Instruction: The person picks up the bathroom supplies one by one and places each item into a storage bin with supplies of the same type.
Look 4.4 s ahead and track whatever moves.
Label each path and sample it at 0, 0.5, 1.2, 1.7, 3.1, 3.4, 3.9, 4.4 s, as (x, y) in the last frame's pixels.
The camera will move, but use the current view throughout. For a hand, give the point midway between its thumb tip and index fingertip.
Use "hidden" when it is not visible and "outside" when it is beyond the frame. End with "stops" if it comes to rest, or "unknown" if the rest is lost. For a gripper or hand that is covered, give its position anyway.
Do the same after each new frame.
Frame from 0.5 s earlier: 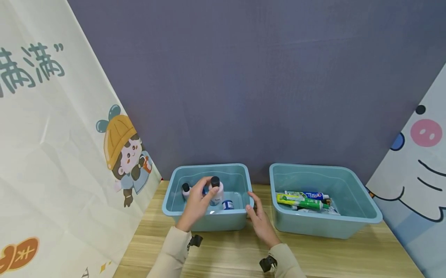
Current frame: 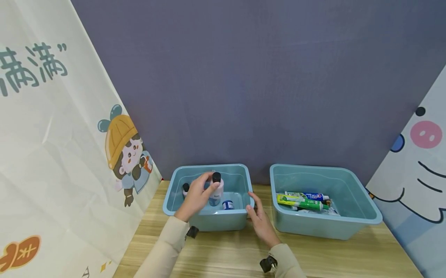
pale pink bottle with black cap: (217, 185) (218, 184) (217, 183) (217, 182) (220, 184) (221, 183) (222, 185) (227, 192)

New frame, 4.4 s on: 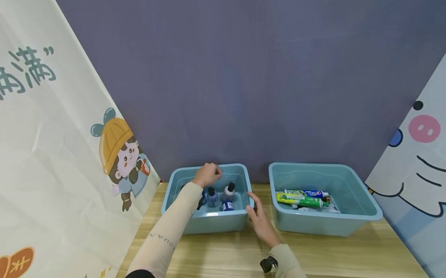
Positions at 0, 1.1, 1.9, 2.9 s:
left hand: (222, 178) (220, 189) (203, 206) (197, 207)

